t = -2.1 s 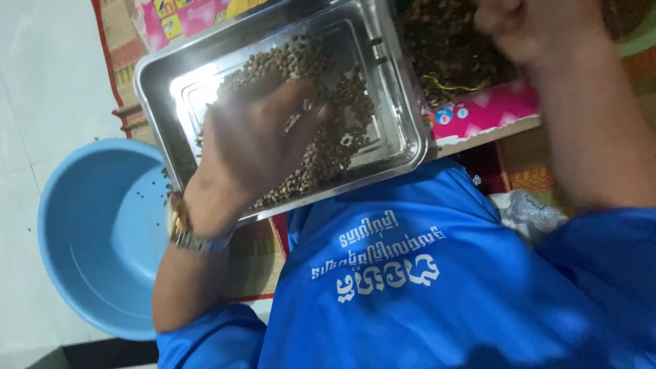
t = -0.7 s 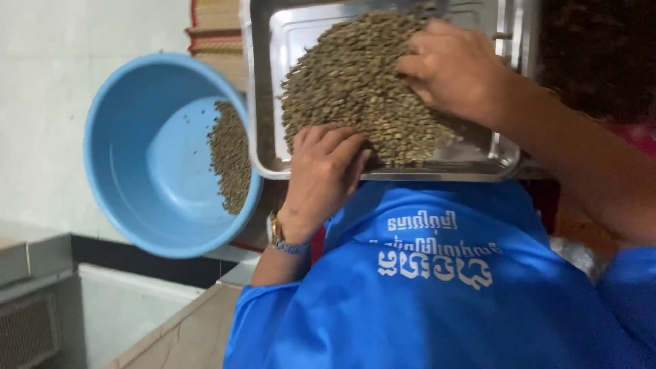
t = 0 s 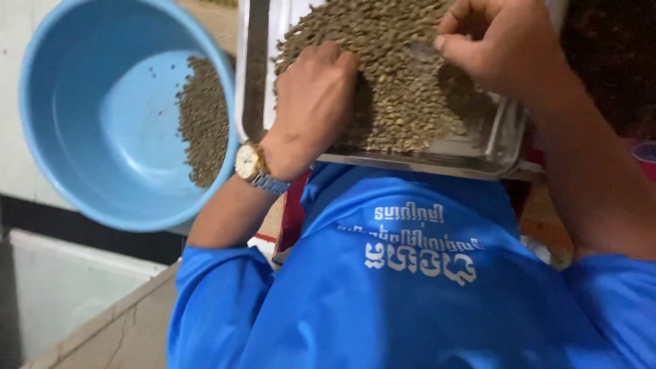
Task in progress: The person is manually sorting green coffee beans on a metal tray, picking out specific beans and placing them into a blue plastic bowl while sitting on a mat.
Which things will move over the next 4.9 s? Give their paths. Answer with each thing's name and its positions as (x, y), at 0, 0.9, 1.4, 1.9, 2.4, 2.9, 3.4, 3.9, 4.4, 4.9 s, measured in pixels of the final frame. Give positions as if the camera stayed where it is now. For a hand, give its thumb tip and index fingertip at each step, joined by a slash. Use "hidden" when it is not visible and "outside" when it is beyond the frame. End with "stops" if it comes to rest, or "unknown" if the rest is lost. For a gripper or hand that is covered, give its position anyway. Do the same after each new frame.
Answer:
pile of green coffee beans: (379, 67) (374, 66) (381, 66) (380, 66) (373, 64) (377, 62) (380, 53) (410, 60) (410, 60) (396, 65)
left hand: (346, 75)/(343, 72) (364, 123)/(362, 121) (362, 128)/(362, 129) (348, 124)/(352, 115) (342, 126)/(343, 118) (374, 124)/(376, 130) (377, 89)/(377, 101) (428, 71)/(437, 58) (344, 103)/(349, 93) (361, 121)/(365, 110)
right hand: (447, 45)/(447, 40) (424, 124)/(411, 115) (451, 121)/(428, 114) (423, 121)/(412, 121) (392, 117)/(409, 114) (469, 71)/(448, 85) (450, 71)/(436, 90) (565, 14)/(540, 49) outside (498, 119)/(507, 119)

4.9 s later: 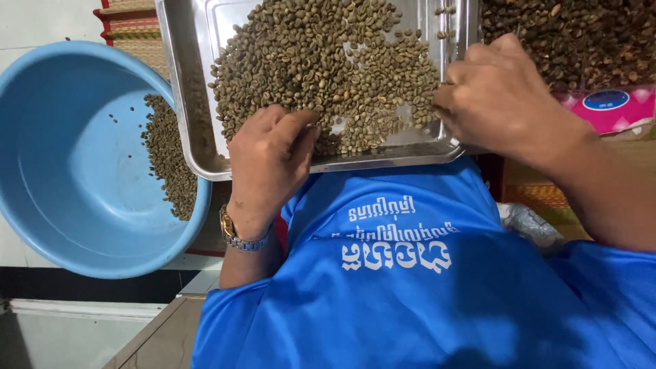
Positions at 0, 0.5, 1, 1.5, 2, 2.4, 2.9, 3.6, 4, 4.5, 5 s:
right hand: (447, 106)/(456, 105) (449, 81)/(454, 68) (459, 94)/(445, 81) (446, 94)/(441, 91) (450, 99)/(443, 93) (454, 97)/(446, 94) (447, 101)/(450, 95) (444, 94)/(443, 85) outside/(571, 1) (453, 64)/(429, 55) (452, 87)/(425, 66)

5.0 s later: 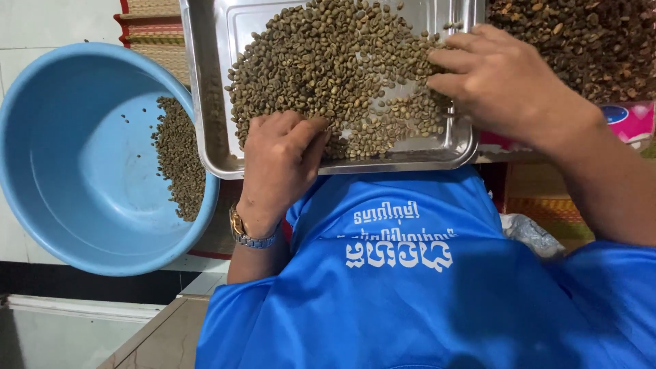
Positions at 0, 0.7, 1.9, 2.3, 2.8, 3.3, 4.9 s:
left hand: (323, 133)/(324, 126) (330, 145)/(332, 137) (346, 146)/(348, 145) (346, 147)/(347, 143) (344, 145)/(344, 147) (340, 145)/(339, 145) (341, 146)/(342, 137)
right hand: (457, 97)/(432, 77) (425, 95)/(417, 86) (468, 78)/(457, 76) (446, 112)/(446, 109) (453, 105)/(449, 97) (466, 55)/(464, 56) (604, 4)/(603, 4)

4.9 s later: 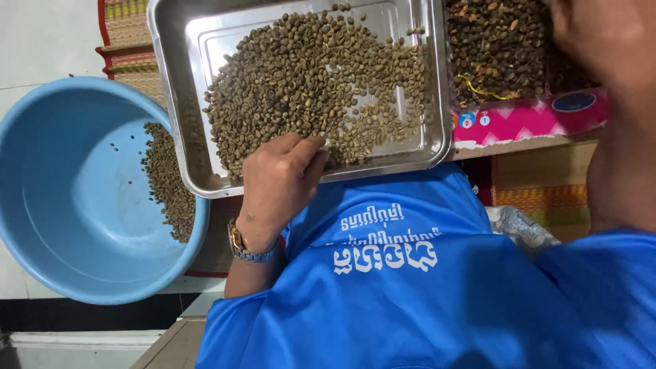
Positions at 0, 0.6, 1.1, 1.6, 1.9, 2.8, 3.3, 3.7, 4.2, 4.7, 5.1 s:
left hand: (319, 153)/(319, 144) (344, 134)/(347, 125) (335, 138)/(338, 126) (327, 141)/(326, 132) (342, 158)/(340, 154) stops
right hand: (557, 0)/outside (410, 108)/(416, 114) (433, 88)/(431, 85) (502, 5)/outside (418, 50)/(407, 43) (404, 83)/(415, 89) (439, 32)/(445, 33) outside (390, 93)/(368, 72) (389, 14)/(387, 15) (411, 6)/(413, 7)

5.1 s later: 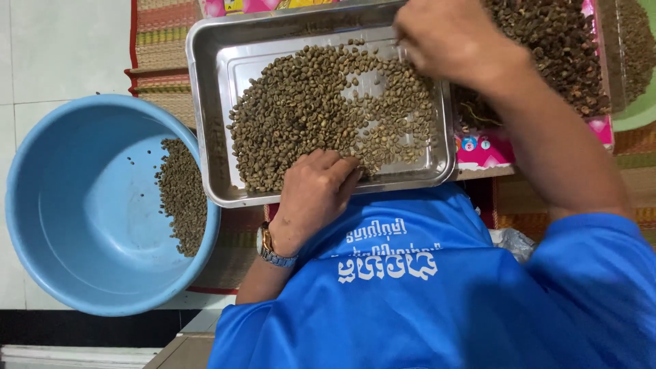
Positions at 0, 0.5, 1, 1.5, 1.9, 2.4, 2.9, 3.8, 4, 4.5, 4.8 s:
left hand: (355, 171)/(354, 163) (355, 170)/(354, 164) (356, 169)/(352, 164) (355, 169)/(352, 165) (356, 170)/(353, 165) (353, 170)/(353, 162) (353, 170)/(352, 161) (317, 148)/(319, 142) (313, 145)/(314, 140) (317, 150)/(313, 143) (319, 151)/(316, 143)
right hand: (418, 37)/(419, 37) (430, 40)/(415, 27) (367, 56)/(360, 53) (357, 61)/(356, 61) (388, 60)/(378, 56) (528, 26)/(544, 7) (376, 109)/(376, 100) (359, 136)/(347, 130) (367, 126)/(353, 123) (409, 84)/(399, 82) (399, 93)/(391, 87)

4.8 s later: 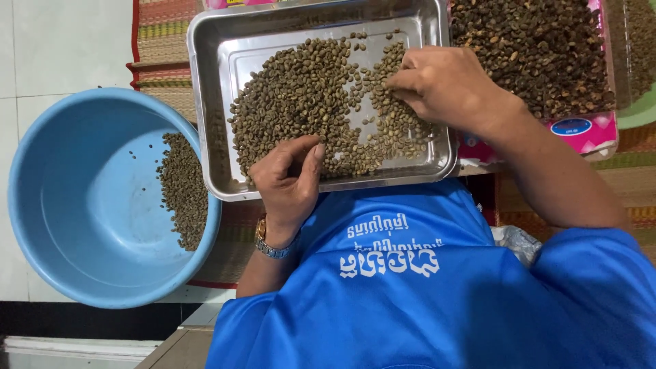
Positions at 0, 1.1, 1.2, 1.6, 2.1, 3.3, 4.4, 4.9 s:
right hand: (402, 89)/(393, 83) (409, 78)/(410, 76) (440, 58)/(441, 56) (498, 45)/(495, 38) (397, 101)/(398, 106) (528, 27)/(532, 18) (412, 104)/(402, 98) (408, 108)/(406, 108)

